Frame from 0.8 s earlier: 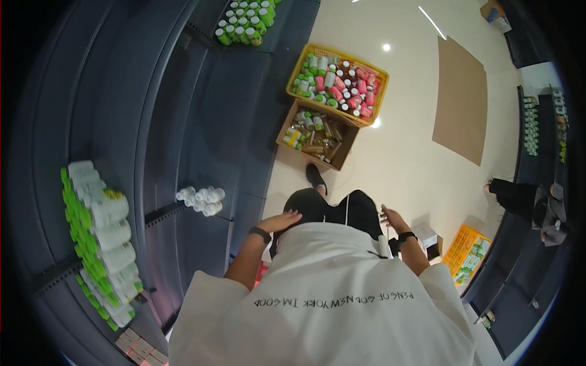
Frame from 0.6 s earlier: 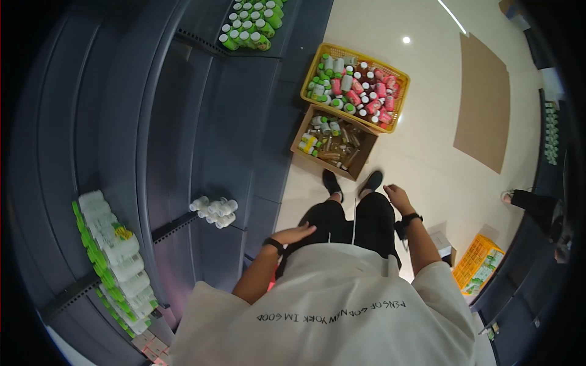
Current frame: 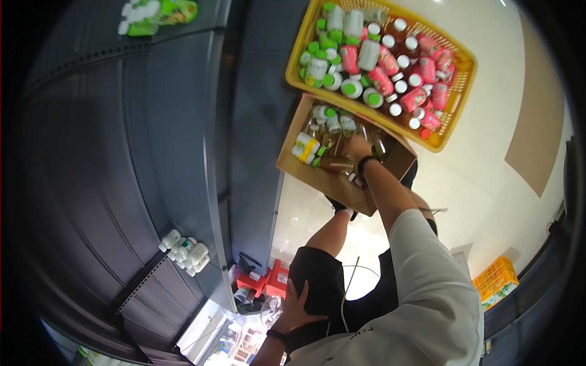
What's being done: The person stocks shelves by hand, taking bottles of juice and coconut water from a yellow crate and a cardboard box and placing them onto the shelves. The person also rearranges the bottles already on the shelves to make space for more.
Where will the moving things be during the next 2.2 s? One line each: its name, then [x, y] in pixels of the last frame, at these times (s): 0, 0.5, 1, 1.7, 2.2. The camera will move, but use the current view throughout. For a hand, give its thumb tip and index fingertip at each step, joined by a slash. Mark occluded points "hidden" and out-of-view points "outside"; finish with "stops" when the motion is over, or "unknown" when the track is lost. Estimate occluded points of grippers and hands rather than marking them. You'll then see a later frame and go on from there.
bottle of amber juice: hidden hidden [381, 177] [397, 305] [381, 348]
left hand: [326, 319]/[305, 280] [313, 312]/[296, 278] [304, 321]/[294, 283] [336, 336]/[328, 311] [316, 338]/[319, 329]
right hand: [348, 144]/[353, 141] [354, 132]/[359, 123] [383, 182]/[388, 165] [406, 318]/[410, 303] [398, 359]/[397, 343]

